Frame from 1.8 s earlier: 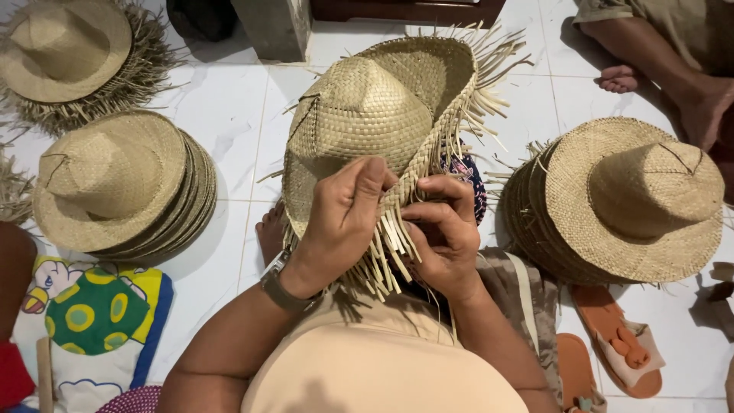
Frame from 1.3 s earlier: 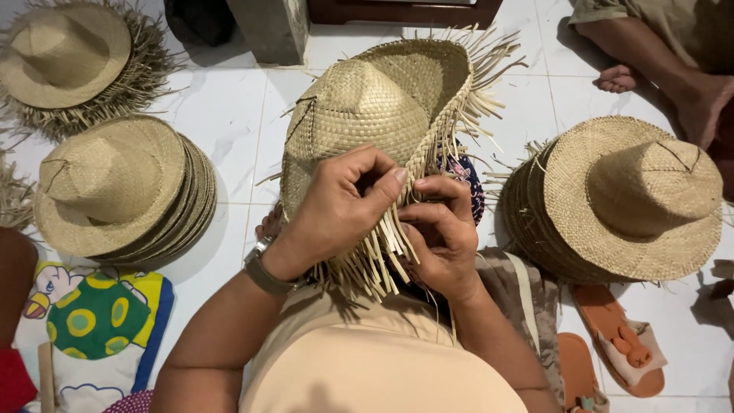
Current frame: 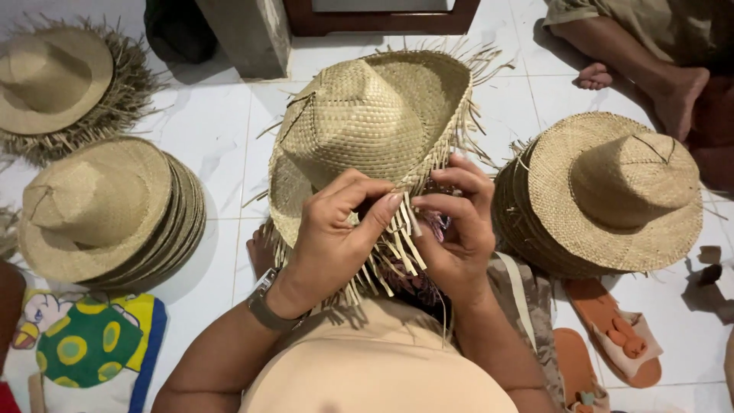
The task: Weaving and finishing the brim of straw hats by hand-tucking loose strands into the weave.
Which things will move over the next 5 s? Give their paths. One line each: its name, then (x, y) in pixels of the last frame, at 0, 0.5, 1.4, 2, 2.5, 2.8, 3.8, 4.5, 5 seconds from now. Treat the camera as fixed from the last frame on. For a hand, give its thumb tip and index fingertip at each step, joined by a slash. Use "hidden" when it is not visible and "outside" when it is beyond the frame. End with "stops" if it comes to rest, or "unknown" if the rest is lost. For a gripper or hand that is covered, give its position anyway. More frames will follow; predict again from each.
left hand: (399, 197)/(402, 191) (401, 191)/(405, 193) (392, 200)/(396, 201) (389, 200)/(396, 202) (385, 190)/(391, 198) (374, 189)/(386, 194) (374, 199)/(378, 209) (371, 213)/(374, 207) (368, 211)/(377, 210)
right hand: (412, 210)/(415, 203) (408, 209)/(403, 203) (406, 210)/(404, 213) (401, 216)/(398, 209) (399, 213)/(389, 210) (394, 213)/(390, 219) (383, 225)/(377, 220) (385, 216)/(379, 209) (380, 227)/(378, 221)

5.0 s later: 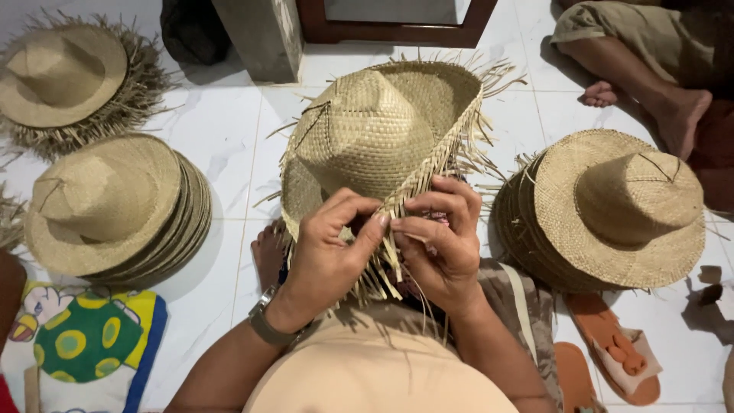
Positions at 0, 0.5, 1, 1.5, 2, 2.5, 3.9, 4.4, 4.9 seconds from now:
left hand: (383, 215)/(392, 214) (382, 207)/(388, 214) (385, 218)/(386, 214) (382, 215)/(386, 215) (382, 209)/(388, 214) (373, 222)/(378, 212) stops
right hand: (393, 231)/(392, 224) (394, 233)/(387, 224) (398, 231)/(399, 230) (386, 243)/(388, 235) (393, 239)/(389, 235) (388, 225)/(394, 218) (381, 227)/(385, 215) (389, 235)/(383, 227) (377, 234)/(380, 230)

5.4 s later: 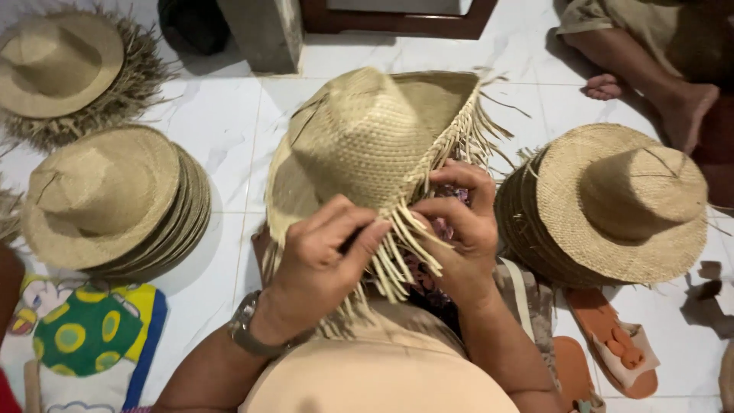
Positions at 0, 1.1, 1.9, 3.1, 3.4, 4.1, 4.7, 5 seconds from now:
woven straw hat with fringed brim: (369, 149) (395, 121) (392, 122) (389, 123) (389, 123) (386, 125) (384, 130) (381, 129)
left hand: (387, 225)/(386, 226) (427, 154)/(434, 168) (421, 171)/(436, 161) (419, 162)/(428, 175) (416, 159)/(426, 170) (412, 178)/(426, 172) (414, 178)/(423, 182) (418, 170)/(424, 182)
right hand: (404, 214)/(410, 212) (445, 166)/(437, 164) (442, 178)/(440, 174) (431, 187)/(422, 189) (412, 193)/(414, 198) (425, 190)/(429, 174) (429, 183)/(427, 176) (433, 189)/(423, 188)

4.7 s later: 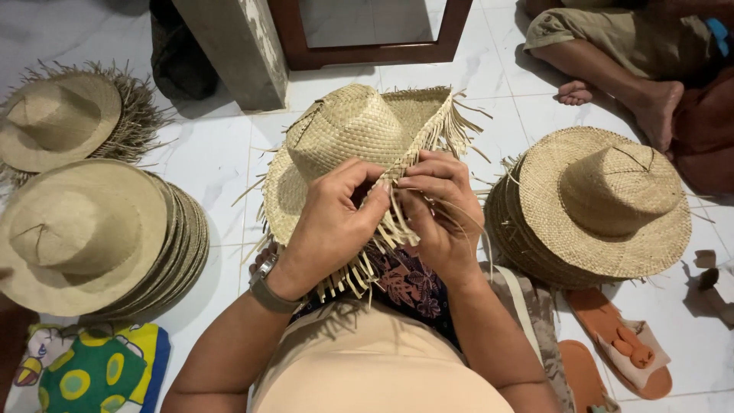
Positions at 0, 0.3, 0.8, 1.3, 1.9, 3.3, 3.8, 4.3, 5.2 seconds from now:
woven straw hat with fringed brim: (352, 145) (350, 144) (352, 143) (352, 132) (322, 125) (242, 182) (237, 189) (265, 184) (310, 144)
left hand: (384, 186)/(393, 189) (386, 178)/(393, 189) (383, 171)/(393, 185) (377, 147)/(376, 174) (384, 145)/(375, 153) (137, 250)/(152, 239) (142, 262)/(141, 254) (181, 269)/(188, 249) (241, 209)/(238, 191)
right hand: (399, 189)/(397, 184) (403, 195)/(395, 195) (397, 202)/(393, 210) (374, 221)/(379, 216) (363, 238)/(374, 207) (543, 347)/(515, 327) unknown

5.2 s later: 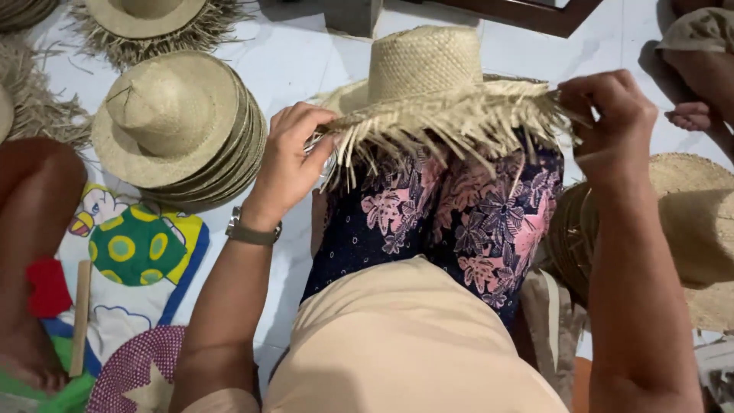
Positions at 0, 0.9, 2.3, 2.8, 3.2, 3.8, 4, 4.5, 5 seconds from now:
woven straw hat with fringed brim: (429, 89) (386, 109) (373, 106) (381, 103) (377, 101) (360, 97) (365, 99) (363, 90) (364, 87)
left hand: (337, 140)/(342, 119) (334, 182)/(335, 149) (382, 191)/(385, 159) (320, 163)/(320, 150) (312, 164)/(317, 161) (354, 170)/(365, 164) (357, 172)/(370, 159) (358, 176)/(369, 163) (368, 167)/(377, 159)
right hand: (569, 99)/(566, 91) (476, 128)/(471, 116) (427, 166)/(424, 136) (465, 109)/(456, 78) (468, 111)/(458, 68) (438, 182)/(431, 173) (419, 197)/(412, 194) (400, 197)/(397, 192) (379, 190)/(377, 182)

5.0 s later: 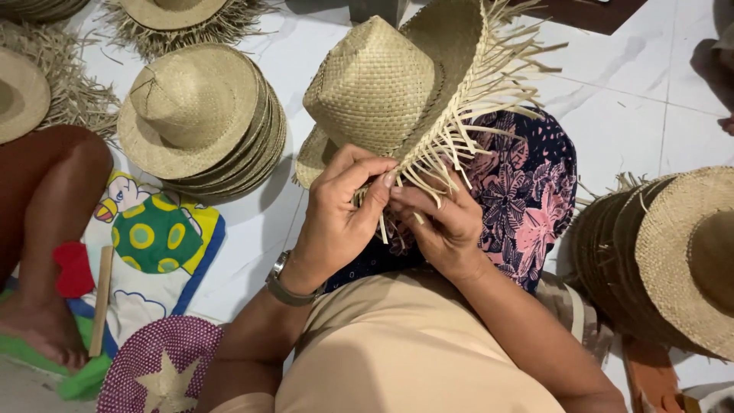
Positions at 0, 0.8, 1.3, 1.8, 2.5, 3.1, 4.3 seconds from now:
left hand: (390, 176)/(399, 167) (395, 172)/(400, 172) (387, 163)/(400, 166) (405, 182)/(407, 172) (399, 171)/(405, 176) (408, 183)/(410, 173) (392, 205)/(404, 203)
right hand: (399, 198)/(397, 190) (396, 202)/(394, 199) (398, 204)/(391, 196) (411, 202)/(423, 185) (403, 203)/(399, 197) (417, 199)/(423, 184) (404, 211)/(416, 206)

